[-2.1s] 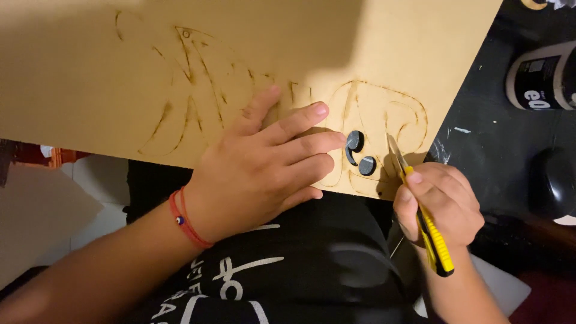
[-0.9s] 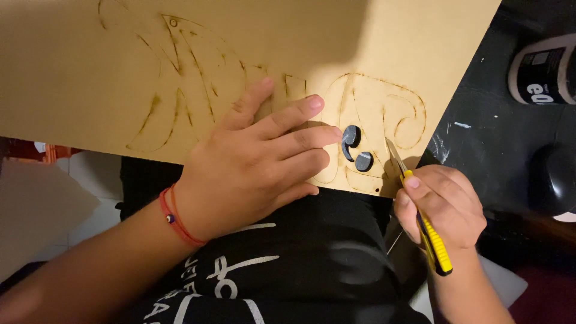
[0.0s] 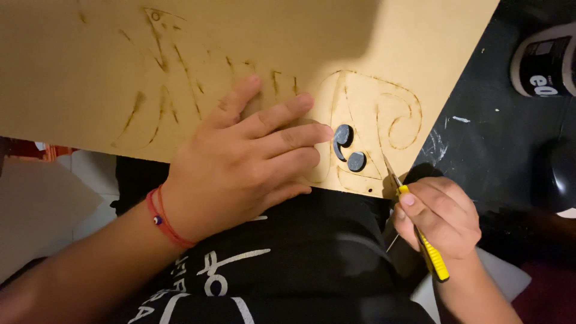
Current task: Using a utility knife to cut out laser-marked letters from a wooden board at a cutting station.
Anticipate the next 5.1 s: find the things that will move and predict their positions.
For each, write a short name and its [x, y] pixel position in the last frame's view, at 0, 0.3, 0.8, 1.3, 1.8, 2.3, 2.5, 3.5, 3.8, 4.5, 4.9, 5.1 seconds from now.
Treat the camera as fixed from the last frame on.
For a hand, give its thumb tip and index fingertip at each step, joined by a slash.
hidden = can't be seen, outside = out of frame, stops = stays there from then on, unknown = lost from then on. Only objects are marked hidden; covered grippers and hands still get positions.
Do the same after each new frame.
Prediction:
yellow utility knife: [420, 227] [428, 230] [488, 228] [519, 200] [548, 174] [465, 107] [465, 107] [464, 108] [462, 109] [485, 110] [501, 111] [523, 39]
left hand: [313, 179]/[304, 161] [313, 177]/[305, 161] [310, 177]/[330, 155] [294, 187]/[324, 152] [305, 176]/[318, 160] [305, 166]/[308, 157] [304, 169]/[309, 158] [302, 166]/[307, 158] [300, 168]/[307, 157] [296, 179]/[308, 159] [288, 196]/[318, 153] [284, 188]/[329, 135]
right hand: [399, 203]/[407, 201] [404, 204]/[409, 196] [414, 177]/[421, 184] unknown

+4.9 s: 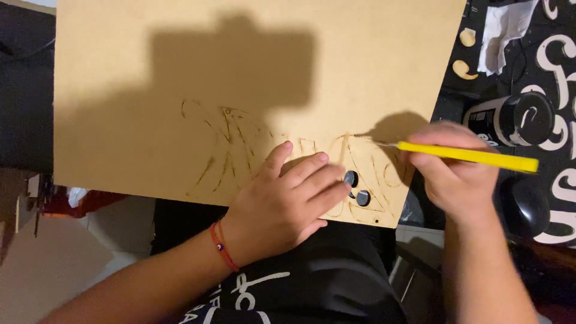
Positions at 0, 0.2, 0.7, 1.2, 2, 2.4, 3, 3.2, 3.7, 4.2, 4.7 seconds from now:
yellow utility knife: [461, 155] [461, 114] [447, 143] [446, 142] [451, 145] [445, 149] [446, 149] [445, 149] [446, 150] [453, 165] [515, 178]
left hand: [320, 224]/[344, 188] [315, 219]/[349, 176] [326, 204]/[350, 175] [322, 205]/[349, 174] [318, 200]/[345, 175] [319, 193]/[344, 176] [320, 191]/[343, 175] [321, 192]/[343, 175] [318, 195]/[344, 175] [315, 212]/[348, 181] [317, 217]/[350, 180]
right hand: [410, 149]/[411, 140] [393, 126]/[398, 121] [385, 140]/[386, 137] [387, 141]/[389, 135] [394, 147]/[394, 137] [390, 153]/[389, 140] [389, 152]/[391, 141] [389, 151]/[390, 142] [391, 153]/[389, 143] [396, 164]/[390, 155] [441, 162]/[440, 153]

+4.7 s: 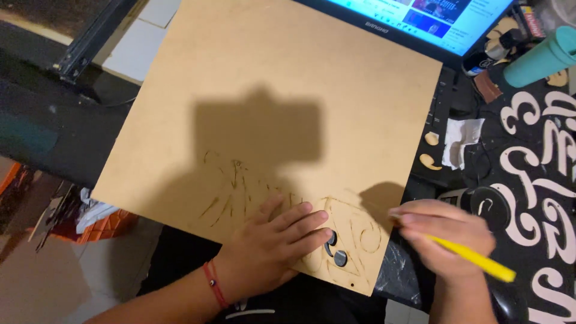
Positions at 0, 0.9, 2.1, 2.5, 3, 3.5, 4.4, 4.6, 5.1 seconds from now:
yellow utility knife: [459, 251] [463, 242] [478, 297] [484, 303] [489, 315] [462, 268] [426, 218] stops
right hand: [401, 229]/[400, 221] [431, 233]/[444, 229] [452, 276]/[466, 277] [475, 290]/[472, 281] [502, 316]/[466, 293] [434, 258]/[446, 252] [387, 218]/[396, 209] stops

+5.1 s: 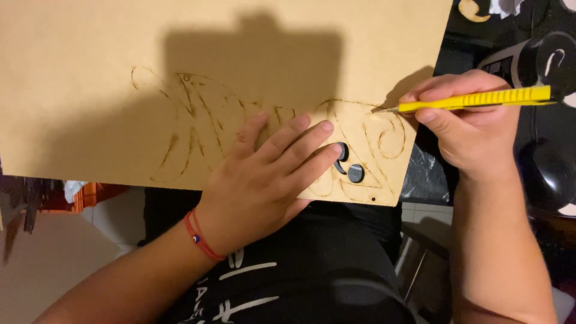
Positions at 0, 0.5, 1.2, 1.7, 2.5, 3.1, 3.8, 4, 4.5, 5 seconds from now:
yellow utility knife: [468, 101] [469, 112] [475, 113] [482, 126] [467, 132] [480, 134] [473, 130] [472, 128] [469, 130] [459, 134]
left hand: [302, 199]/[335, 151] [300, 200]/[335, 150] [301, 197]/[333, 149] [302, 199]/[334, 150] [319, 214]/[334, 150] [330, 206]/[336, 148] [329, 206]/[338, 150] [336, 212]/[341, 146] [353, 205]/[382, 130] [351, 194]/[379, 129]
right hand: [415, 113]/[420, 99] [417, 118]/[426, 106] [426, 115]/[441, 106] [427, 112]/[450, 114] [414, 123]/[431, 118] [429, 124]/[444, 122] [419, 124]/[438, 117] [420, 121]/[439, 115] [416, 119]/[433, 117] [407, 124]/[424, 122]

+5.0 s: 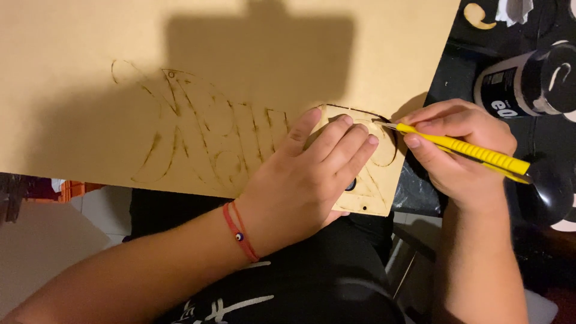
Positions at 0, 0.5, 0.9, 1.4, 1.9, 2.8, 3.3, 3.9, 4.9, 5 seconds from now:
yellow utility knife: [456, 147] [458, 145] [502, 154] [492, 199] [472, 216] [470, 173] [460, 183] [457, 187] [450, 185] [450, 185]
left hand: [342, 202]/[374, 138] [339, 212]/[374, 136] [342, 208]/[371, 148] [353, 194]/[335, 187] [334, 220]/[363, 167] [332, 202]/[368, 165] [334, 210]/[369, 163] stops
right hand: [404, 133]/[421, 132] [405, 134]/[423, 132] [457, 138]/[471, 132] [478, 179]/[481, 158] [441, 187]/[448, 172] [433, 140]/[440, 147] [425, 145]/[430, 155] [424, 149]/[430, 161] [421, 149]/[426, 163] [422, 149]/[425, 162]

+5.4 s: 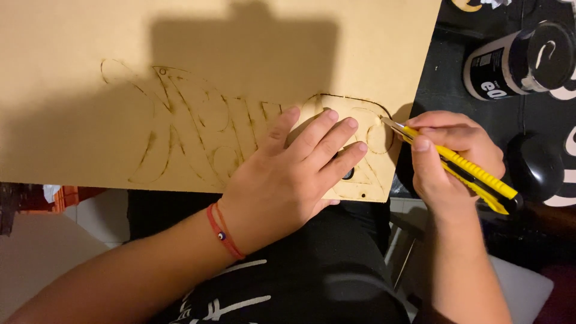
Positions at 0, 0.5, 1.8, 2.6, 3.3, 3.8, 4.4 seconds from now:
yellow utility knife: [453, 163] [451, 164] [444, 168] [477, 147] [470, 135] [468, 136] [463, 145]
right hand: [421, 131]/[424, 139] [419, 131]/[425, 139] [414, 134]/[420, 144] [452, 138]/[462, 127] [418, 126]/[425, 123] [418, 128]/[426, 124] [411, 126]/[422, 131]

